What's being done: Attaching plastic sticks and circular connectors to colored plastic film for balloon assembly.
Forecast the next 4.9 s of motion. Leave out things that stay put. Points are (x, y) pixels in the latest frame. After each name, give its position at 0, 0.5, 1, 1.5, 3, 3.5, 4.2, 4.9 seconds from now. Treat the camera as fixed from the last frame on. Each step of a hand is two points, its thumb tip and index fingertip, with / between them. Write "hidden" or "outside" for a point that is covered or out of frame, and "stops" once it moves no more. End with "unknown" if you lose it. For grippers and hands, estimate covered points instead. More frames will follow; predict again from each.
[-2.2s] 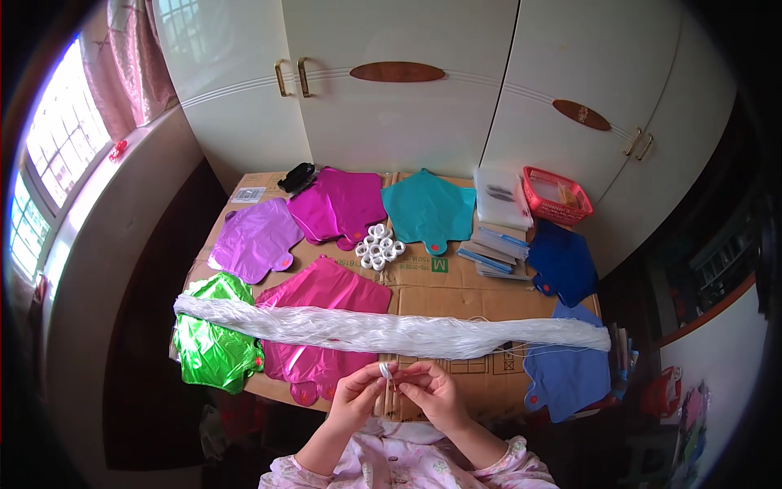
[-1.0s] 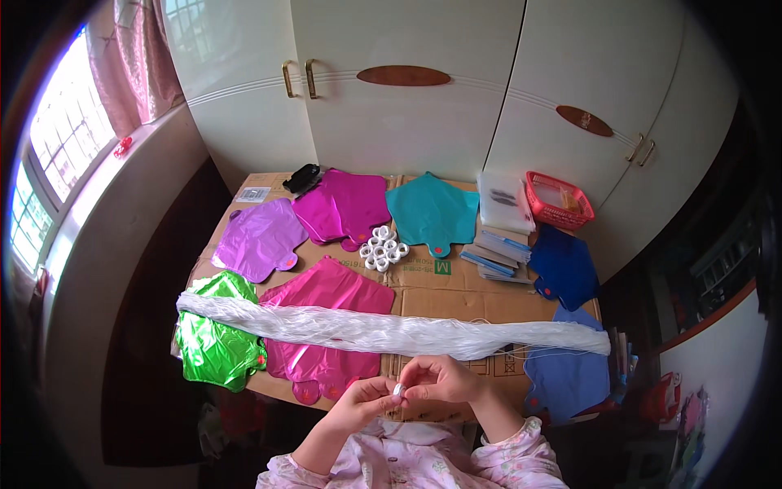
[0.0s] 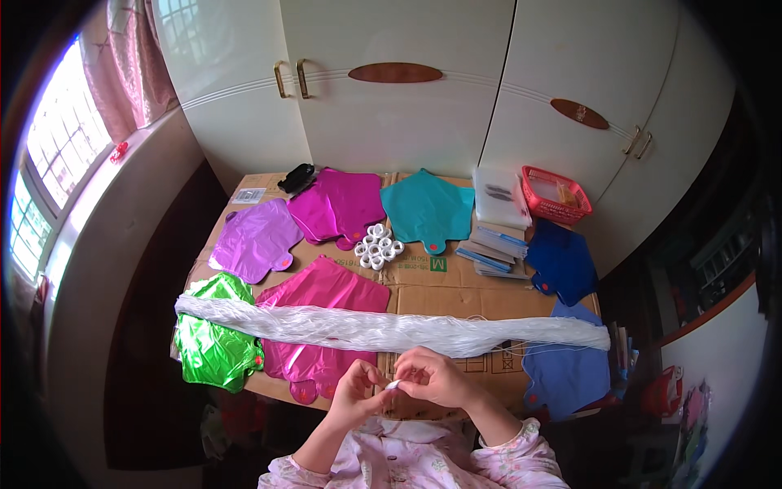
small white string coil: (392, 385) (392, 380) (396, 378) (396, 375) (360, 244) hidden hidden hidden
left hand: (392, 391)/(373, 378) (392, 386)/(376, 371) (394, 381)/(392, 368) (392, 383)/(394, 381) (360, 249)/(360, 240) (340, 317)/(341, 312) (334, 339)/(333, 333) (338, 344)/(338, 332)
right hand: (400, 386)/(396, 375) (402, 380)/(397, 373) (405, 376)/(400, 371) (399, 374)/(395, 370) (423, 372)/(421, 361) (392, 321)/(391, 316) (350, 327)/(351, 324) (369, 337)/(372, 333)

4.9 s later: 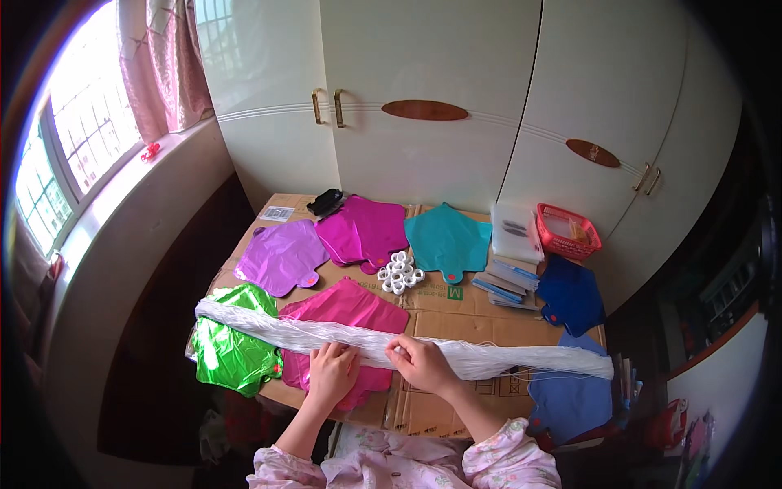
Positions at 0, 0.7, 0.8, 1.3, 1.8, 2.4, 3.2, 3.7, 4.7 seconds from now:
white string strand: (391, 351) (512, 360) (523, 365) (588, 362) (427, 428) (371, 410) (360, 409) (378, 390) (351, 385)
left hand: (357, 359)/(358, 348) (358, 362)/(357, 348) (358, 362)/(357, 348) (358, 363)/(357, 350) (431, 454)/(437, 416) (301, 422)/(306, 425) (254, 414)/(265, 422) (296, 383)/(292, 374) (317, 391)/(310, 390)
right hand: (389, 354)/(392, 351) (519, 352)/(514, 358) (536, 349)/(531, 356) (615, 350)/(608, 354) (418, 450)/(420, 446) (430, 398)/(432, 399) (431, 400)/(432, 399) (472, 391)/(472, 393) (395, 378)/(398, 377)

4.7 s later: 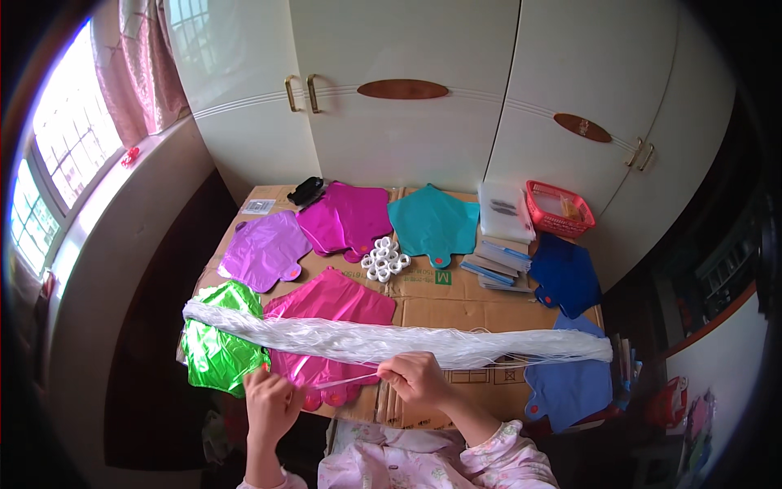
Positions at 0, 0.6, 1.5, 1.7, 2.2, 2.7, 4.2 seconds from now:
white string strand: (336, 383) (308, 404) (332, 395) (298, 362) (326, 364) (339, 374) (311, 371)
left hand: (302, 391)/(295, 390) (270, 415)/(279, 422) (269, 398)/(280, 414) (254, 366)/(263, 351) (311, 376)/(304, 350) (324, 370)/(321, 362) (299, 379)/(306, 370)
right hand: (381, 372)/(384, 371) (341, 388)/(346, 383) (374, 374)/(378, 370) (372, 385)/(373, 384) (376, 385)/(379, 381) (387, 378)/(389, 375) (423, 356)/(422, 355)

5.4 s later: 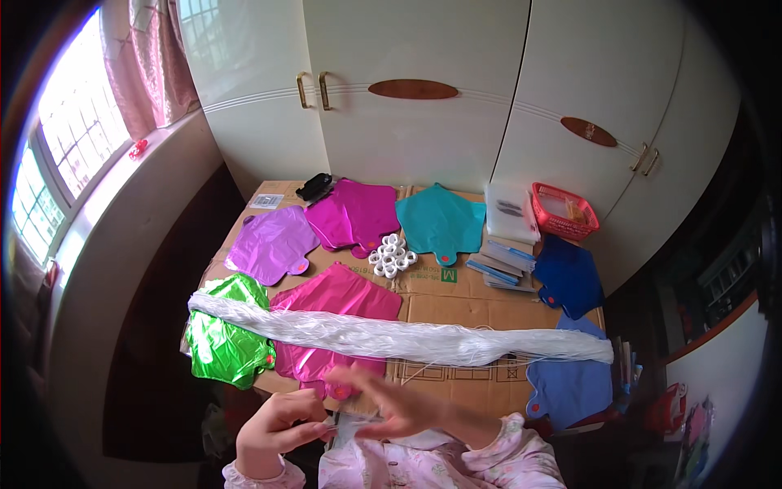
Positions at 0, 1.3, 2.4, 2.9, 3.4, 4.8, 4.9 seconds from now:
white string strand: (330, 424) (374, 390) (378, 391) (387, 407) (393, 387) (389, 389) (389, 396)
left hand: (324, 426)/(325, 430) (363, 393)/(383, 395) (373, 399)/(387, 391) (380, 409)/(391, 406) (383, 397)/(394, 387) (387, 402)/(391, 393) (389, 403)/(395, 401)
right hand: (359, 423)/(340, 375) (398, 403)/(399, 403) (392, 398)/(392, 396) (398, 390)/(397, 387) (395, 401)/(395, 395) (389, 393)/(391, 375) (394, 407)/(388, 384)

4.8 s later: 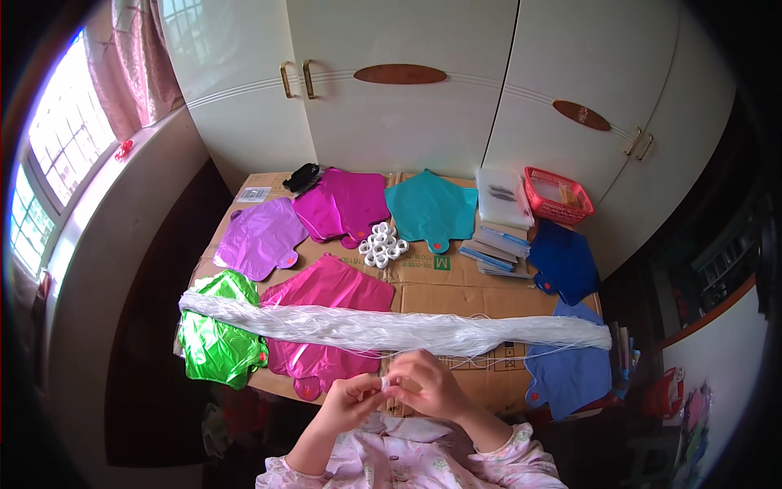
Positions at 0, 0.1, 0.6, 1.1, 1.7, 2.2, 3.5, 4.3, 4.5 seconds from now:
white string strand: (385, 384) (385, 391) (393, 401) (395, 401) (388, 284) (389, 241) (400, 244) stops
white string strand: hidden hidden hidden hidden hidden hidden (372, 355) (389, 349) (414, 348)
left hand: (384, 396)/(388, 387) (385, 397)/(391, 395) (391, 408)/(384, 393) (394, 403)/(384, 385) (343, 356)/(329, 355) (325, 372)/(315, 371) (362, 368)/(361, 361) (363, 364)/(357, 351) (366, 366)/(361, 354)
right hand: (385, 387)/(386, 369) (391, 402)/(384, 379) (399, 405)/(397, 395) (401, 402)/(394, 395) (400, 285)/(401, 281) (396, 246)/(394, 246) (388, 360)/(390, 356) (395, 346)/(398, 340) (415, 345)/(414, 341)

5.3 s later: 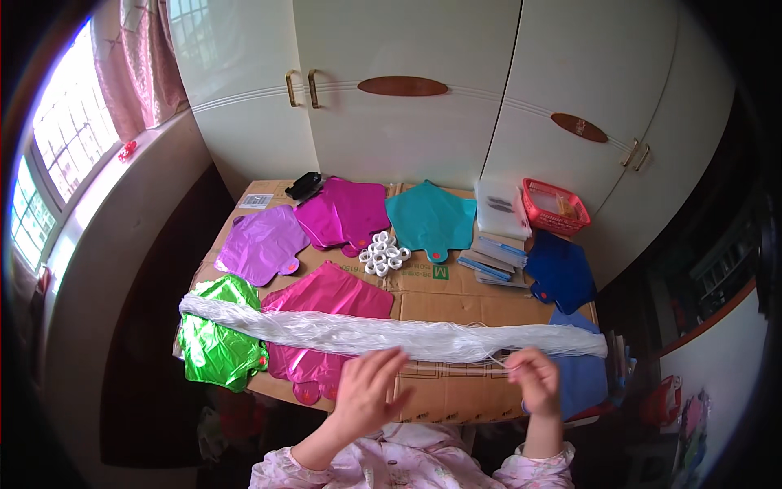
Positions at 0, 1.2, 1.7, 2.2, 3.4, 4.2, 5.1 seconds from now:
white string strand: (501, 362) (323, 412) (354, 422) (344, 399) (375, 409) (399, 425) (356, 386)
left hand: (413, 384)/(406, 364) (243, 446)/(250, 440) (309, 442)/(323, 441) (168, 377)/(178, 388) (358, 408)/(365, 401) (390, 435)/(402, 429) (355, 400)/(365, 389)
right hand: (518, 363)/(511, 369) (387, 394)/(385, 349) (396, 427)/(394, 424) (475, 390)/(476, 393) (389, 413)/(383, 418) (402, 415)/(398, 415) (397, 412)/(397, 412)

